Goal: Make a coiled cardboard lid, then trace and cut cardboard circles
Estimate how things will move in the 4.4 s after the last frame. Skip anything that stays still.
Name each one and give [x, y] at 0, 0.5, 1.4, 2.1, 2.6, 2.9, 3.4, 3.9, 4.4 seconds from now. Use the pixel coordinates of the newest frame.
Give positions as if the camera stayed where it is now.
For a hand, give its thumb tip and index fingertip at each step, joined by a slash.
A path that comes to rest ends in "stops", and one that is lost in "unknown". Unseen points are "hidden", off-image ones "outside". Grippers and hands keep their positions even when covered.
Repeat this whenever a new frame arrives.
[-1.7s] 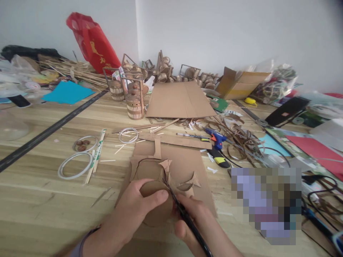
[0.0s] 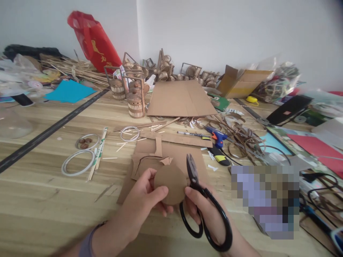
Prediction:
black-handled scissors: [199, 191] [199, 190] [190, 213] [189, 215] [189, 215] [189, 215] [189, 213] [188, 215] [188, 216]
round cardboard disc: [170, 185] [171, 212] [159, 199] [160, 203] [160, 205] [159, 205] [158, 199] [160, 201] [159, 202]
left hand: [173, 188]/[167, 182] [185, 213]/[191, 210] [174, 192]/[173, 193] [177, 199]/[173, 204] [174, 202]/[172, 206] [174, 202]/[170, 205] [172, 198]/[168, 196] [175, 199]/[173, 199] [175, 200]/[174, 202]
right hand: [182, 183]/[185, 197] [184, 184]/[183, 196] [169, 230]/[175, 204] [167, 237]/[174, 206] [176, 252]/[182, 215] [175, 252]/[181, 215] [170, 245]/[181, 210] [172, 252]/[178, 211] [168, 221]/[178, 208]

